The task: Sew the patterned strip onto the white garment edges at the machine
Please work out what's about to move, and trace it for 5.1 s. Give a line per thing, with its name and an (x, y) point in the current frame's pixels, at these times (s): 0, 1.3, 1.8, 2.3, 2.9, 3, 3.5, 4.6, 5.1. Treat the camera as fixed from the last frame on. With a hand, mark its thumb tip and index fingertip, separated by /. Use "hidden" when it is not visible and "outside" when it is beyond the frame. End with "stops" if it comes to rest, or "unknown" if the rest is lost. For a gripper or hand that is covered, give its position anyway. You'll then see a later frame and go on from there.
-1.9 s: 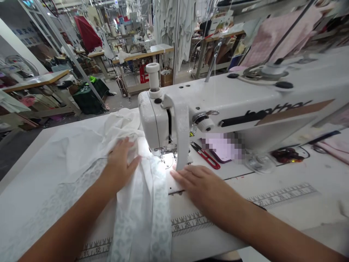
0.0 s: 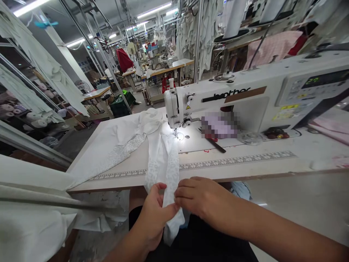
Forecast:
white garment with patterned trim: (147, 153) (149, 150) (152, 149) (153, 147) (151, 149) (151, 148) (150, 141) (151, 137) (150, 137)
left hand: (183, 202)/(167, 186) (178, 143)/(179, 142) (176, 141)/(179, 140) (181, 156)/(179, 144) (187, 168)/(187, 156) (186, 167)/(187, 156) (178, 148)/(181, 143) (176, 146)/(179, 140) (174, 139)/(171, 139)

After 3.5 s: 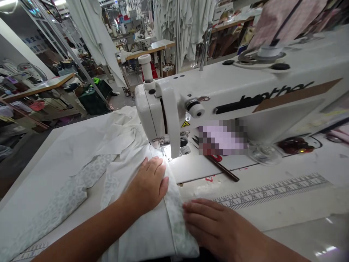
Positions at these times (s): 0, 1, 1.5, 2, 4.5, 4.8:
white garment with patterned trim: (117, 178) (119, 166) (119, 162) (114, 182) (113, 180) (113, 177)
left hand: (165, 179)/(169, 169) (162, 173)/(165, 163) (158, 157)/(154, 157) outside/(180, 250) (160, 173)/(154, 157) (161, 169)/(155, 155)
right hand: (200, 241)/(183, 234) (180, 186)/(173, 184) (173, 166)/(168, 169) (194, 257)/outside (194, 250)/(186, 250) unknown

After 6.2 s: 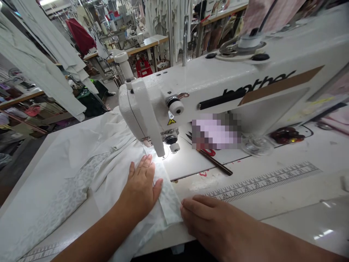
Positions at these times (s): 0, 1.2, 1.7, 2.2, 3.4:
white garment with patterned trim: (106, 178) (100, 162) (98, 155) (96, 155) (89, 154)
left hand: (160, 177)/(157, 165) (163, 186)/(168, 187) (155, 161)/(156, 164) (151, 156)/(150, 161) (135, 144)/(135, 136)
right hand: (194, 240)/(198, 237) (179, 195)/(170, 191) (172, 168)/(164, 166) (174, 170)/(165, 165) (170, 171)/(167, 166)

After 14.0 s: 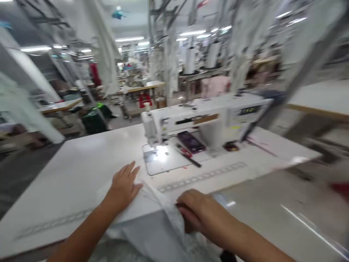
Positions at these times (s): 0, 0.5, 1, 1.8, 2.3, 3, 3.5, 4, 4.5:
white garment with patterned trim: (150, 222) (125, 212) (129, 212) (139, 211) (141, 208) (145, 203) (149, 201) (150, 198) (148, 196)
smartphone: (191, 142) (191, 142) (191, 142) (191, 142) (188, 142) (184, 140) (184, 140) hidden hidden
left hand: (136, 185)/(136, 171) (122, 174)/(129, 169) (123, 174)/(131, 174) (142, 171)/(142, 174) (148, 179)/(149, 179) (152, 171)/(153, 170) (150, 169)/(149, 175) stops
right hand: (183, 206)/(176, 206) (151, 200)/(140, 190) (166, 214)/(150, 211) (187, 202)/(186, 207) (191, 146)/(186, 143) (156, 176)/(156, 171) (167, 166)/(163, 164) unknown

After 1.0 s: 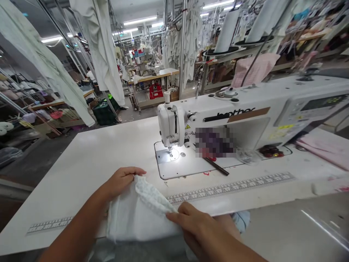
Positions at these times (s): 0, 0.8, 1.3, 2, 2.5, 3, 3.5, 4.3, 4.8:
white garment with patterned trim: (143, 222) (155, 226) (156, 220) (162, 216) (166, 213) (167, 209) (165, 206) (161, 212) (167, 208)
left hand: (136, 176)/(145, 175) (159, 176)/(158, 179) (164, 184)/(166, 183) (171, 177)/(171, 175) (167, 173)/(166, 180) (168, 176)/(165, 182) (167, 174)/(165, 181) (166, 167)/(163, 174) (170, 162)/(171, 166)
right hand: (188, 232)/(168, 225) (218, 226)/(215, 230) (219, 148)/(212, 143) (175, 183)/(175, 177) (188, 171)/(182, 168) unknown

